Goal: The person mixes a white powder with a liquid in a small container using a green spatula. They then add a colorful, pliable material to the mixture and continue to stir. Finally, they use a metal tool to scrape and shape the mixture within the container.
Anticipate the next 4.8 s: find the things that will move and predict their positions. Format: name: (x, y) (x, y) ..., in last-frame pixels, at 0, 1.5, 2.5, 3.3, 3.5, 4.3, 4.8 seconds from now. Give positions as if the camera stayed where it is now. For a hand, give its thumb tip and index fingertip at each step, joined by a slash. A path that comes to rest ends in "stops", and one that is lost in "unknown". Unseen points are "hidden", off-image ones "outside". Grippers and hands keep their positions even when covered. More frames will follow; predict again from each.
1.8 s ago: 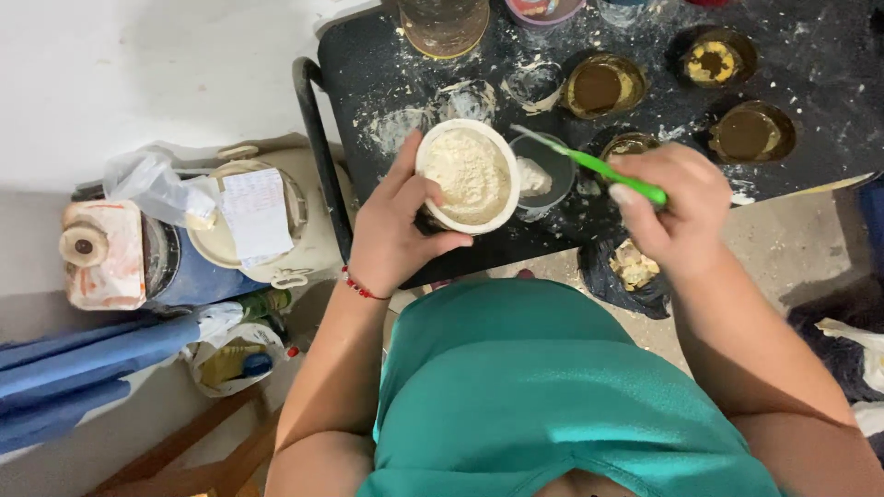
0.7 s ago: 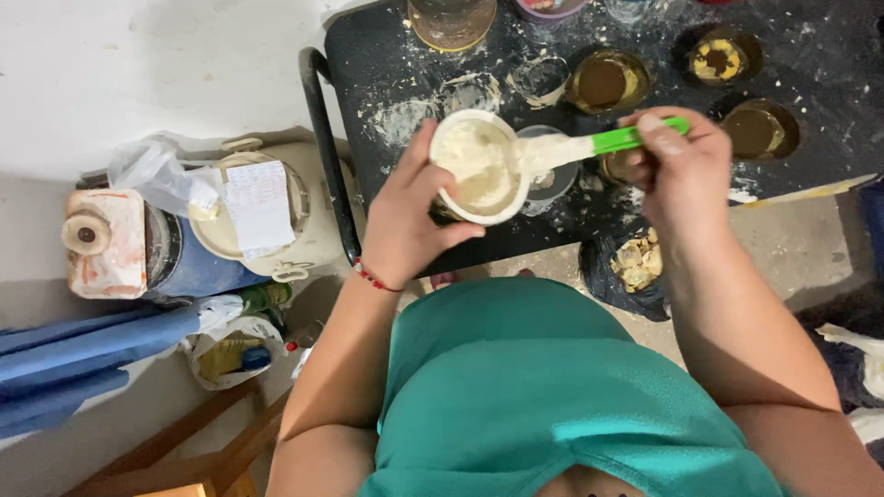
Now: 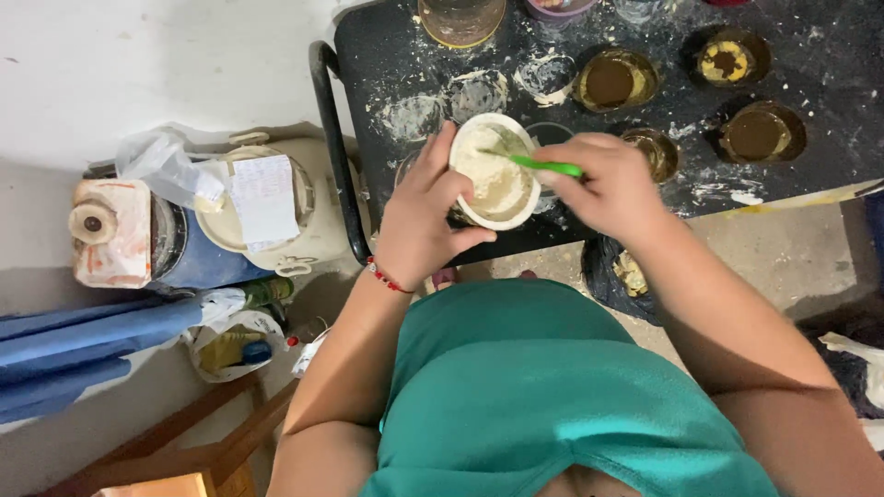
tall white-rimmed powder canister: (490, 173) (476, 166) (497, 176) (469, 159) (470, 160) (477, 164) (486, 169)
green spatula: (532, 163) (594, 151) (545, 162) (584, 153) (588, 152) (646, 114) (541, 153)
left hand: (493, 235)/(464, 199) (479, 224)/(444, 192) (502, 235)/(474, 201) (474, 217)/(438, 184) (475, 218)/(440, 186) (479, 223)/(440, 198) (494, 230)/(463, 191)
right hand: (547, 175)/(541, 159) (602, 161)/(598, 149) (555, 145)/(553, 144) (585, 159)/(583, 145) (596, 164)/(592, 152) (648, 117)/(645, 101) (551, 151)/(547, 132)

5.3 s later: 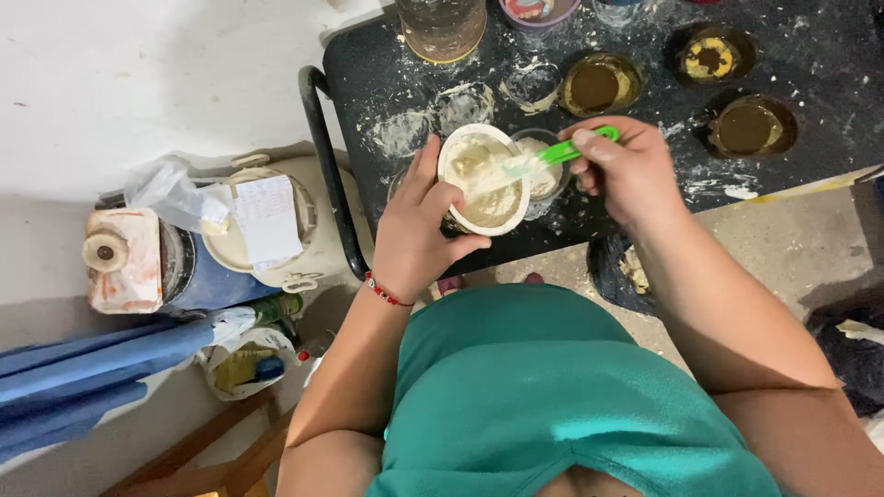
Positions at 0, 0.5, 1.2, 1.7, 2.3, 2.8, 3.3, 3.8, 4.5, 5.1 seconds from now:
tall white-rimmed powder canister: (479, 181) (440, 178) (361, 81) (339, 48) stops
green spatula: (546, 157) (569, 168) (573, 176) (540, 205) stops
small clear mixing cup: (541, 171) (541, 171) (541, 171) (541, 171) (534, 168) (529, 166) (522, 169) stops
purple bowl with a denture model: (536, 8) (536, 8) (536, 8) (536, 8) outside (580, 14) (602, 131) (596, 143) (603, 133) (553, 7)
left hand: (488, 241)/(454, 208) (446, 237)/(410, 205) (377, 129)/(336, 116) (366, 87)/(312, 50) (502, 198)/(485, 180) (495, 181)/(491, 160) (480, 185)/(473, 158) (480, 241)/(480, 209) (488, 245)/(482, 210) (446, 260)/(444, 238)
right hand: (576, 133)/(571, 131) (578, 168)/(575, 156) (575, 165)/(572, 167) (603, 90)/(605, 59) (554, 36)/(557, 10) (595, 73)/(609, 41) (615, 179)/(631, 157) (610, 190)/(625, 170) (618, 181)/(635, 162) (559, 54)/(579, 48)

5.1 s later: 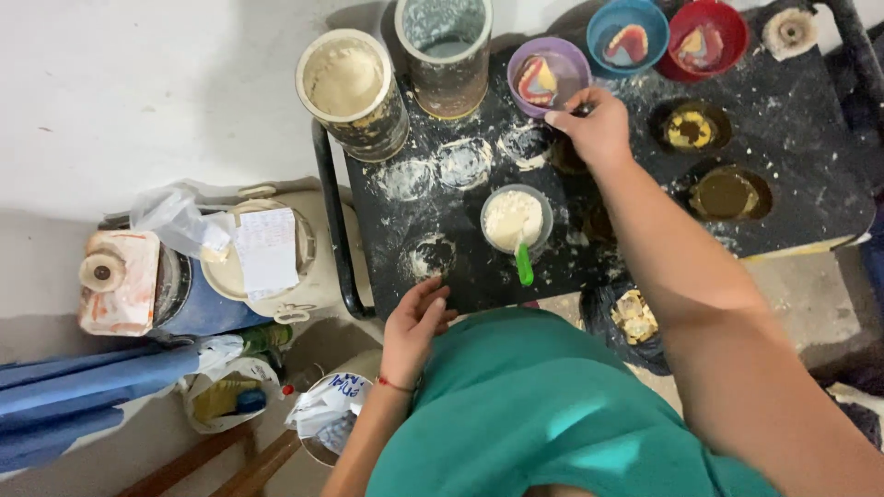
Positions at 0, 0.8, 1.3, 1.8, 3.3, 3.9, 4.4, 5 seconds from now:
green spatula: (522, 258) (522, 260) (561, 223) (550, 214) (555, 202) (557, 215) (557, 220) (531, 232)
left hand: (439, 301)/(438, 279) (507, 268)/(478, 197) (523, 264)/(503, 182) (522, 258)/(501, 183) (519, 239)/(510, 194) (523, 255)/(502, 184) stops
right hand: (553, 117)/(571, 113) (522, 272)/(515, 243) (559, 240)/(548, 224) (537, 227)/(528, 217) (540, 219)/(532, 209) (542, 228)/(534, 219) (537, 232)/(532, 226) (512, 242)/(514, 237)

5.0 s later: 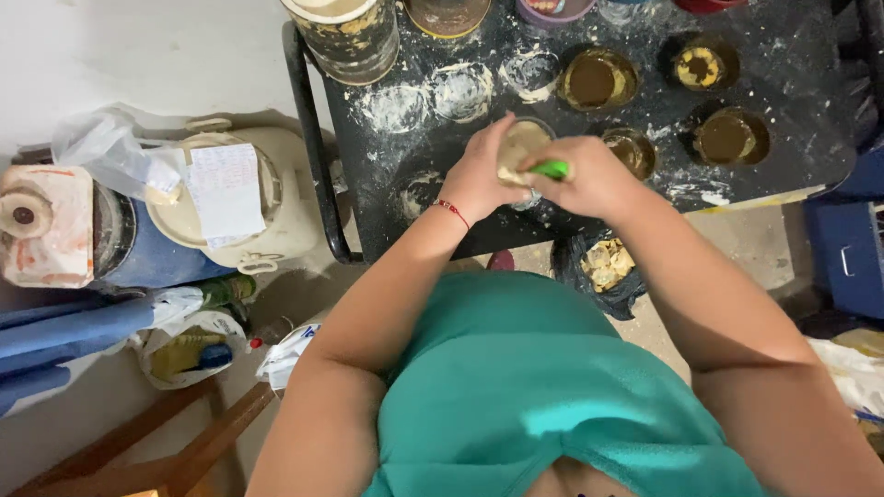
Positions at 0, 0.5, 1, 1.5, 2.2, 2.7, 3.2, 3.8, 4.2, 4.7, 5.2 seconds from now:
green spatula: (543, 170) (542, 165) (539, 168) (548, 185) stops
purple bowl with a denture model: (555, 6) (555, 6) (555, 6) (555, 6) outside (602, 108) (599, 118) (599, 117) (597, 49) outside outside
left hand: (535, 194)/(514, 117) (533, 195)/(513, 119) (533, 193)/(516, 121) (527, 208)/(505, 114) (458, 255)/(441, 212) (488, 255)/(483, 213) (485, 255)/(482, 217) (487, 255)/(483, 218) (479, 256)/(474, 219) (447, 261)/(437, 227) (524, 210)/(500, 121)
right hand: (526, 179)/(527, 173) (532, 174)/(524, 163) (527, 176)/(516, 167) (596, 109)/(557, 83) (594, 58)/(609, 56) (604, 158)/(627, 142) (604, 164)/(628, 151) (608, 164)/(628, 151) (605, 99)/(623, 94) (555, 29)/(575, 23) (544, 196)/(534, 168)

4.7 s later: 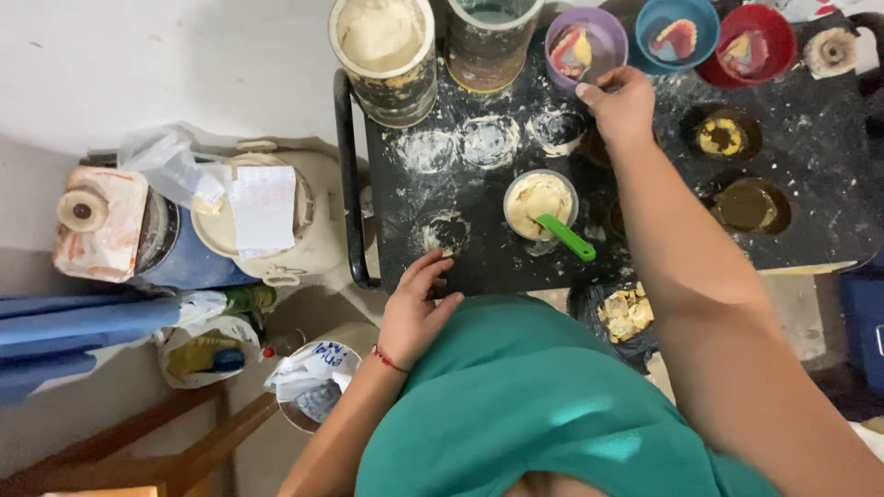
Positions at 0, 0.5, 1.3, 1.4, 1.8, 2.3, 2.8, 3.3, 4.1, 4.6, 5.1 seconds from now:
green spatula: (562, 233) (563, 239) (583, 190) (593, 207) (590, 189) (593, 184) (580, 217) (590, 183) (599, 232) (638, 234) (679, 236)
small clear mixing cup: (540, 204) (543, 204) (543, 203) (544, 203) (546, 204) (544, 203) (578, 227) (579, 223) (569, 204) (616, 217) (628, 223)
left hand: (459, 296)/(453, 262) (538, 255)/(522, 170) (548, 242)/(529, 166) (547, 241)/(529, 167) (548, 241)/(530, 169) (543, 246)/(524, 159) (537, 216)/(575, 174) (565, 209)/(575, 177) (544, 183)/(548, 156) (586, 196)/(606, 172) (595, 196)/(614, 179)
right hand: (583, 89)/(603, 85) (558, 244)/(551, 216) (560, 202)/(561, 194) (568, 217)/(568, 208) (568, 200)/(567, 194) (578, 179)/(579, 175) (608, 217)/(600, 210) (647, 169)/(610, 167) (607, 242)/(627, 247) (661, 240)/(682, 251) (710, 253)/(723, 261)

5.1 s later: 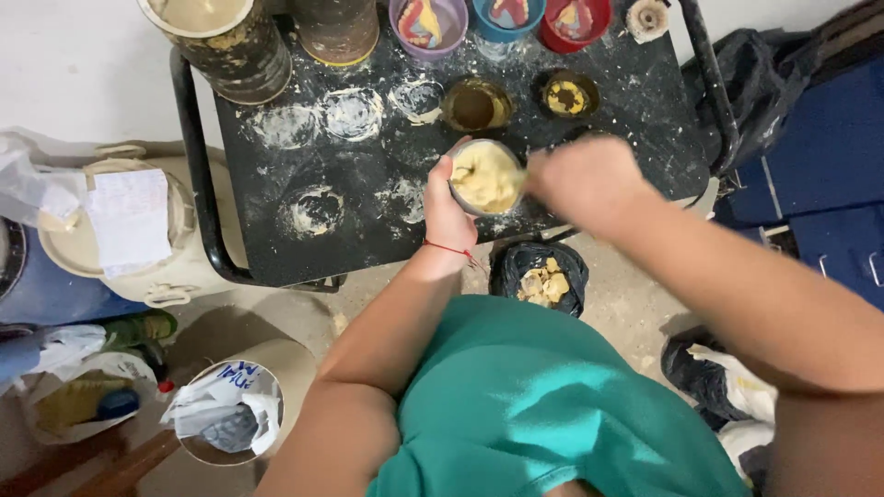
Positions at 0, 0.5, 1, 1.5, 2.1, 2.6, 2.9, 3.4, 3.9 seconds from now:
green spatula: (519, 177) (520, 167) (518, 173) (517, 180) (516, 186) (525, 149) (540, 162) (563, 164) (557, 161)
small clear mixing cup: (486, 178) (501, 187) (486, 182) (485, 174) (485, 169) (493, 166) (501, 168) (487, 155) (474, 162)
left hand: (447, 152)/(467, 138) (461, 155)/(482, 151) (455, 143)/(475, 142) (450, 139)/(470, 138) (451, 138)/(466, 138) (460, 129)/(477, 137) (466, 125)/(490, 133) (451, 121)/(475, 124) (434, 127)/(469, 127)
right hand: (542, 186)/(554, 192) (539, 175)/(555, 173) (537, 191)/(549, 204) (531, 184)/(550, 189) (534, 181)/(548, 189) (541, 162)/(555, 172) (560, 173)/(554, 157) (597, 179)/(589, 165) (584, 176)/(582, 165)

